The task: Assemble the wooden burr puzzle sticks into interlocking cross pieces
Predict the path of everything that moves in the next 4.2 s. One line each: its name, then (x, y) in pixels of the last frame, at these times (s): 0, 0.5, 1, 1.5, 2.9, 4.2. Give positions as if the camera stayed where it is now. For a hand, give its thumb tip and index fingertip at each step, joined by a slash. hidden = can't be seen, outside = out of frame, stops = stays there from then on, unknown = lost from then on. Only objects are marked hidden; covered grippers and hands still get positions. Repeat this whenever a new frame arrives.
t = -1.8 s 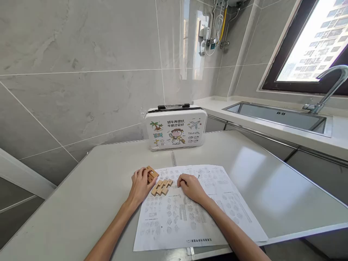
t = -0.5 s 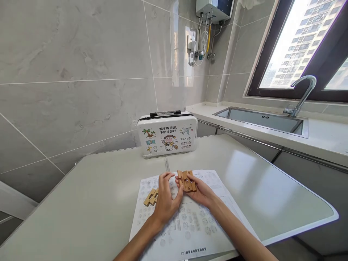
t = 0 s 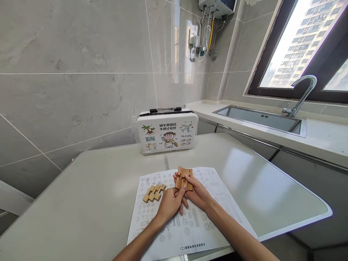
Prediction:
left hand: (186, 184)/(187, 200) (185, 184)/(183, 196) (184, 185)/(182, 199) (177, 180)/(176, 192) (178, 185)/(174, 196) (176, 181)/(178, 189)
right hand: (185, 174)/(178, 173) (189, 173)/(185, 172) (191, 170)/(190, 171) (193, 168)/(185, 170) unknown

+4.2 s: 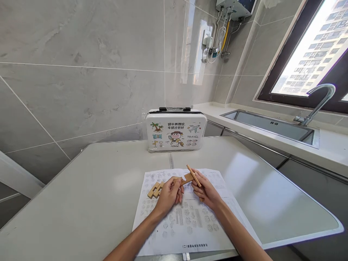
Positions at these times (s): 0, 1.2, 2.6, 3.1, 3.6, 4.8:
dark wooden puzzle sticks: (190, 177) (183, 178) (185, 178) (185, 179) (182, 174) (183, 174)
left hand: (182, 179)/(183, 187) (181, 179)/(181, 185) (182, 180)/(184, 184) (182, 180)/(184, 185) (178, 178)/(180, 178) (178, 183)/(179, 185)
right hand: (195, 173)/(188, 169) (188, 180)/(185, 182) (189, 178)/(190, 184) (189, 179)/(187, 181) (196, 171)/(191, 176) (190, 178)/(188, 178)

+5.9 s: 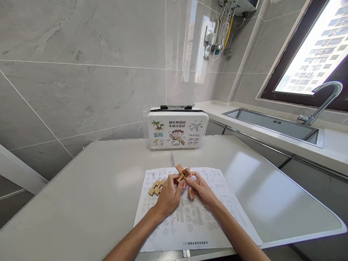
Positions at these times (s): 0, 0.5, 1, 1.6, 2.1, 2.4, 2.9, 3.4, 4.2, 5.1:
dark wooden puzzle sticks: (183, 174) (185, 173) (185, 172) (209, 166) (212, 168) (213, 167) (214, 168) stops
light notched wooden stick: (154, 188) (154, 188) (154, 188) (156, 187) (158, 187) (159, 186) (160, 187) (159, 185) (154, 188) (151, 179)
left hand: (181, 181)/(181, 180) (182, 178)/(180, 177) (177, 173)/(174, 176) (173, 176)/(173, 175) (167, 198)/(167, 179) (167, 202)/(168, 179) (170, 200)/(170, 180) (167, 192)/(167, 177) (157, 178)/(159, 178) (154, 191)/(154, 175)
right hand: (188, 178)/(189, 179) (189, 178)/(188, 184) (190, 177)/(188, 183) (206, 168)/(208, 169) (209, 168)/(210, 169) (212, 168)/(212, 169) (212, 167)/(213, 170) (199, 169)/(200, 173) (169, 197)/(169, 180) (168, 191)/(168, 188)

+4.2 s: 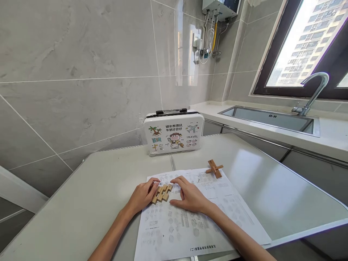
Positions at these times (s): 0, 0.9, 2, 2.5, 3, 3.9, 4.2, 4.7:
light notched wooden stick: (156, 195) (153, 186) (165, 189) (165, 187) (165, 187) stops
light notched wooden stick: (167, 192) (169, 194) (168, 181) (169, 186) stops
left hand: (158, 184)/(161, 184) (157, 198)/(155, 181) (171, 197)/(165, 181) (171, 196)/(165, 181) (172, 198)/(166, 181) (172, 200)/(166, 182) stops
right hand: (173, 202)/(171, 185) (170, 196)/(171, 193) (177, 179)/(173, 182) (176, 182)/(172, 182) (172, 189)/(171, 183) (172, 190)/(169, 186) stops

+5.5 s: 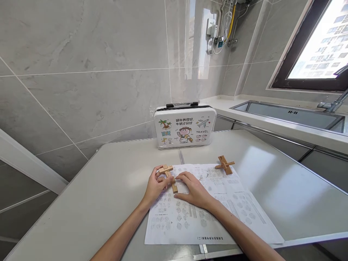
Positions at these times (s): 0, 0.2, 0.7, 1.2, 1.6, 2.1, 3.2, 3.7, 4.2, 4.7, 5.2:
light notched wooden stick: (167, 171) (168, 172) (165, 171) (171, 173) (173, 175) (173, 175) (172, 175) (175, 178) stops
light notched wooden stick: (175, 187) (175, 188) (178, 172) (176, 174) (179, 175) (179, 177) (178, 177) (178, 180) stops
light notched wooden stick: (165, 170) (167, 170) (164, 169) (169, 173) (171, 173) (171, 173) (171, 172) (174, 175) (172, 176) stops
left hand: (173, 176)/(165, 167) (174, 178)/(167, 168) (172, 175)/(163, 166) (176, 182)/(170, 169) (178, 184)/(171, 169) (178, 183)/(171, 169) (178, 183)/(170, 167) (179, 187)/(174, 170) (178, 186)/(173, 172) (178, 186)/(175, 174) (181, 188)/(175, 173)
right hand: (176, 195)/(175, 180) (175, 193)/(178, 186) (181, 176)/(181, 178) (178, 181)/(177, 177) (182, 173)/(179, 181) (182, 174)/(176, 178) (181, 181)/(176, 177) (182, 179)/(183, 188) (180, 178)/(182, 181) (178, 183)/(181, 185) (181, 177)/(179, 173)

